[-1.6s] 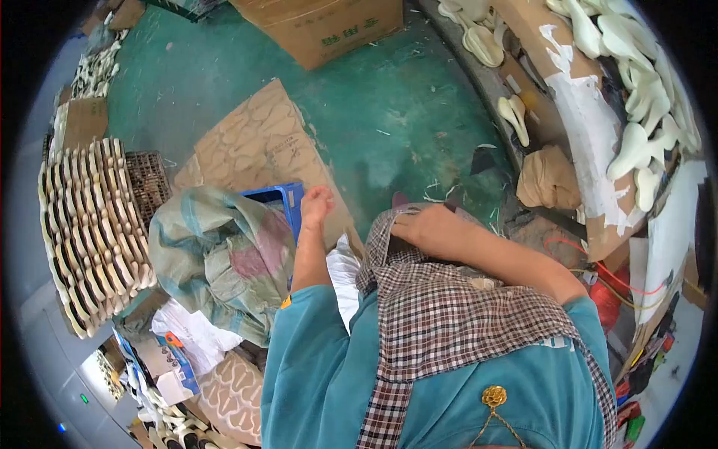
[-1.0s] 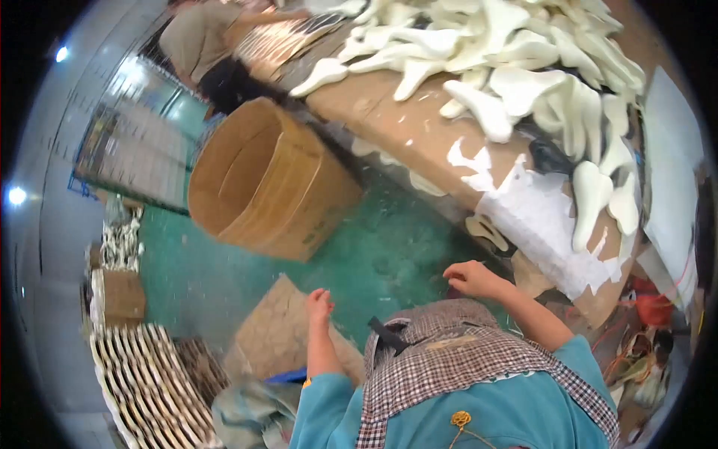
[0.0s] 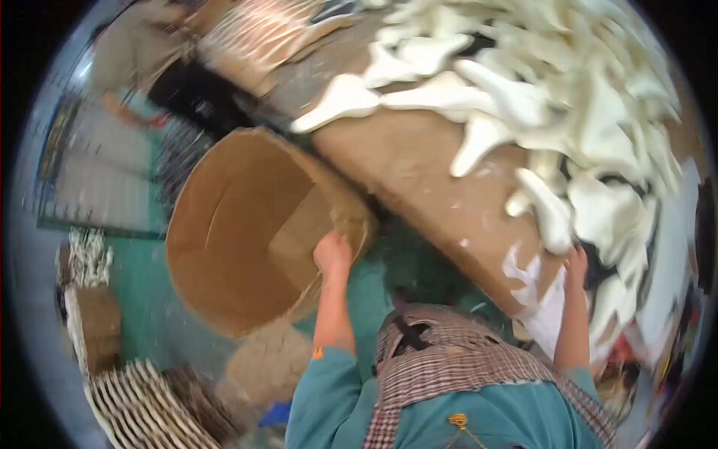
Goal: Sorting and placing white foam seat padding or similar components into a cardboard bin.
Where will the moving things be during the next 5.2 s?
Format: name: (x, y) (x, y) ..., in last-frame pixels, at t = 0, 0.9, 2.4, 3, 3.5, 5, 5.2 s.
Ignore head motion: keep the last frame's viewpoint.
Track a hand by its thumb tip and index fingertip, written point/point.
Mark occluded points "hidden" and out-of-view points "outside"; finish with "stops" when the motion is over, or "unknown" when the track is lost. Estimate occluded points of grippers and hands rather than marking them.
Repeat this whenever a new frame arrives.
large cardboard bin: (267, 233) (302, 291) stops
bunch of white foam seat pads: (578, 211) (570, 211) (295, 236) hidden hidden hidden hidden
stack of white foam seat pads: (630, 241) (630, 241) (630, 241) (630, 241) (619, 222) (628, 214) (577, 194)
white foam seat pad: (608, 305) (608, 305) (608, 305) (607, 290) (626, 294) (585, 313) (585, 313)
left hand: (347, 237)/(340, 238) (515, 193)/(505, 187) (250, 292)/(219, 266) (468, 214)/(456, 200) (569, 200)/(560, 195) (600, 202)/(601, 196) (530, 232)/(535, 205)
right hand: (571, 248)/(574, 244) (589, 229)/(588, 218) (413, 285)/(412, 184) (601, 294)/(611, 292) (614, 323)/(625, 314) (639, 266)/(651, 253) (629, 257)/(646, 234)

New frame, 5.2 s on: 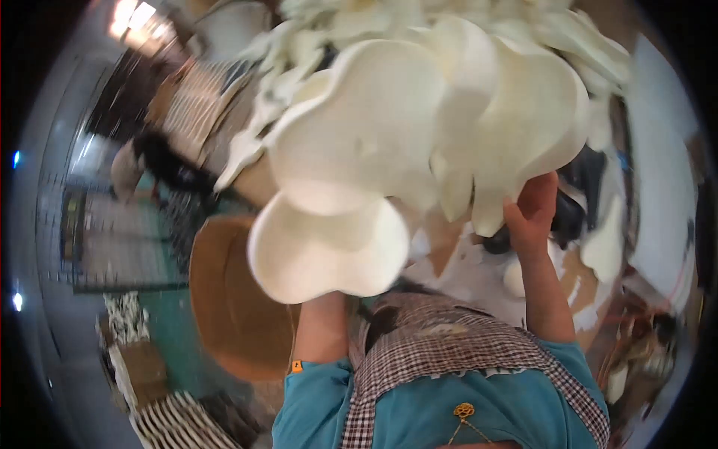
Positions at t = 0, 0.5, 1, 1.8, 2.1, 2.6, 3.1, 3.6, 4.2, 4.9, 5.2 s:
stack of white foam seat pads: (409, 152) (244, 308) (244, 308) hidden hidden hidden hidden hidden hidden hidden hidden
white foam seat pad: (516, 278) (516, 278) (516, 278) (516, 278) (519, 285) (359, 248) hidden hidden hidden hidden hidden
white foam seat pad: (606, 245) (606, 245) (606, 245) (606, 245) (606, 245) (636, 189) (271, 232) (247, 300) hidden hidden hidden
bunch of white foam seat pads: (324, 113) (324, 113) (324, 113) (324, 113) (324, 113) (324, 113) (324, 113) (324, 113) (324, 113) (268, 162) (206, 283)
left hand: (290, 223)/(311, 194) (245, 354)/(247, 356) (244, 365)/(245, 362) (449, 273)/(448, 263) (510, 286)/(507, 274) (359, 265)/(339, 231) (246, 349)/(233, 348) (232, 332)/(230, 329) (276, 159)/(292, 165) (226, 172)/(235, 164) (182, 311)/(187, 309)
right hand: (505, 200)/(530, 152) (523, 236)/(526, 209) (531, 254)/(529, 229) (540, 257)/(551, 249) (609, 269)/(611, 270) (626, 222)/(620, 221) (286, 242)/(293, 236) (310, 232)/(315, 229) (398, 91)/(413, 94) (313, 147)/(318, 132) (244, 260)/(239, 236)

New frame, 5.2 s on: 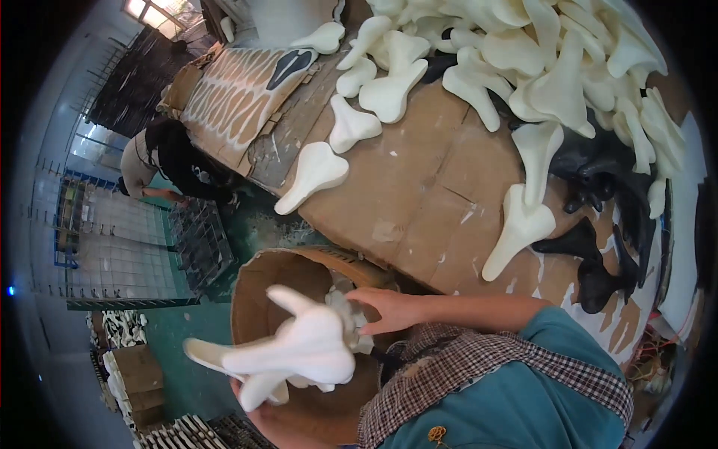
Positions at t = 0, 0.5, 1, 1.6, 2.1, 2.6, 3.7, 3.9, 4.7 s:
bunch of white foam seat pads: hidden (527, 1) outside (513, 4) (397, 112) (295, 361) hidden hidden hidden
white foam seat pad: hidden hidden hidden hidden hidden (393, 322) (398, 302) (376, 298) hidden
white foam seat pad: hidden hidden hidden hidden hidden (395, 214) (425, 190) (404, 189) hidden
left hand: (241, 377)/(241, 368) (305, 175)/(294, 170) outside/(470, 4) (477, 15)/(456, 3) (323, 127)/(356, 114) (299, 397)/(274, 399) (398, 325)/(387, 321) (364, 328)/(359, 321) (267, 201)/(249, 191)
right hand: (364, 330)/(348, 295) (576, 111)/(581, 104) (584, 13)/outside (558, 20)/outside (460, 103)/(456, 49) (366, 338)/(334, 334) (450, 191)/(456, 172) (433, 194)/(434, 185) (410, 88)/(422, 62)

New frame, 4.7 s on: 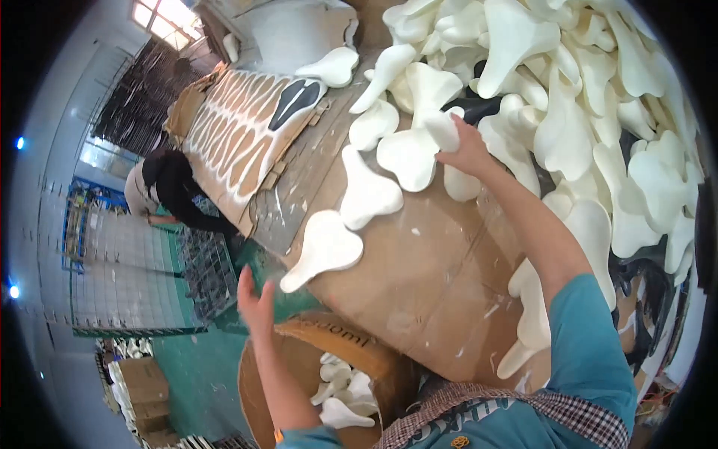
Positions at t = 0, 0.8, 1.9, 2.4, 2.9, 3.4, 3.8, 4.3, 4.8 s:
bunch of white foam seat pads: (417, 152) (411, 165) (339, 392) hidden hidden hidden hidden hidden hidden
white foam seat pad: (325, 248) (325, 248) (325, 248) (303, 243) (356, 200) (368, 191) (356, 224) (277, 438) hidden
white foam seat pad: (367, 192) (367, 192) (367, 192) (367, 192) (374, 176) (383, 170) (393, 201) hidden hidden
bunch of white foam seat pads: (409, 84) (409, 84) (409, 84) (415, 77) (407, 82) (378, 84) (372, 140) (266, 406) hidden
left hand: (268, 283)/(248, 268) (397, 131)/(396, 137) (286, 299)/(292, 299) (292, 268)/(293, 263) (330, 196)/(342, 200) (352, 186)/(357, 189) (340, 224)/(351, 212) (267, 438)/(266, 424) (268, 330)/(266, 324)
right hand: (441, 148)/(457, 111) (439, 149)/(440, 150) (429, 161)/(431, 161) (417, 99)/(416, 97) (425, 81)/(434, 79) (404, 94)/(408, 82) (408, 164)/(399, 133) (322, 429)/(294, 406) (501, 322)/(502, 302)

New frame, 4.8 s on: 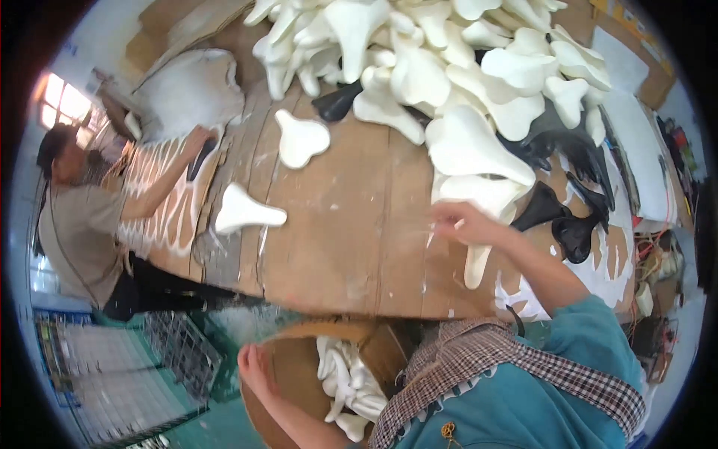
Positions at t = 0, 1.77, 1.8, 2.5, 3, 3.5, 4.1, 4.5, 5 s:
bunch of white foam seat pads: (477, 152) (226, 408) (241, 424) hidden hidden hidden hidden hidden hidden
bunch of white foam seat pads: hidden (392, 302) (392, 302) (427, 280) (483, 171) (452, 149) (435, 201) (280, 398) (352, 391)
bunch of white foam seat pads: hidden hidden hidden hidden hidden hidden hidden (492, 288) (494, 245)
left hand: (252, 348)/(248, 345) (284, 448)/(240, 423) outside (404, 302)/(374, 285) (368, 259)/(373, 245) (411, 180)/(423, 173) (380, 228)/(400, 207) (300, 444)/(266, 440) (299, 384)/(288, 383)
right hand: (437, 230)/(429, 216) (335, 379)/(297, 352) (331, 407)/(292, 387) (476, 320)/(452, 301) (556, 137)/(537, 136) (492, 159)/(497, 146) (471, 229)/(486, 189) (360, 419)/(326, 346) (474, 289)/(446, 284)

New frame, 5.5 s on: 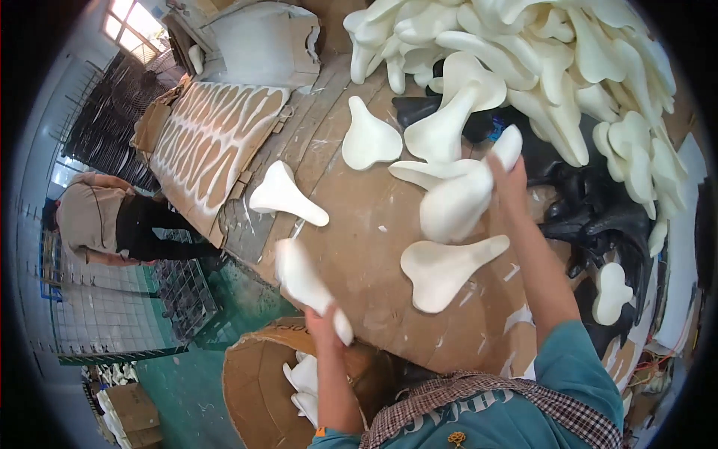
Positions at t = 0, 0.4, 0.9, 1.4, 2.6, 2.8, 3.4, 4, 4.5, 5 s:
white foam seat pad: (309, 286) (278, 180) (305, 166) (366, 117) hidden hidden hidden hidden hidden hidden
white foam seat pad: (284, 194) (284, 194) (279, 184) (332, 110) hidden hidden hidden hidden hidden hidden
bunch of white foam seat pads: (466, 193) (455, 160) (451, 164) (449, 180) (314, 431) hidden hidden hidden hidden hidden
white foam seat pad: (447, 269) (447, 269) (447, 269) (447, 269) (447, 269) (411, 304) (504, 215) (568, 127) (552, 130) (547, 160)
pair of white foam seat pads: hidden hidden hidden hidden (398, 159) (398, 159) (413, 147) (499, 99) (496, 99) (482, 107)
left hand: (334, 302)/(315, 294) (295, 188)/(290, 195) (316, 197)/(305, 198) (361, 149)/(351, 146) outside (245, 411)/(236, 405) (407, 155)/(400, 160) (483, 100)/(490, 99) (476, 96)/(486, 92) (474, 122)/(473, 115)
right hand: (487, 155)/(503, 146) (473, 103)/(462, 109) (466, 116)/(461, 115) (471, 135)/(462, 139) (336, 360)/(319, 347) (416, 267)/(416, 240) (515, 234)/(519, 221) (578, 107)/(567, 115) (571, 113)/(561, 115) (570, 142)/(560, 141)

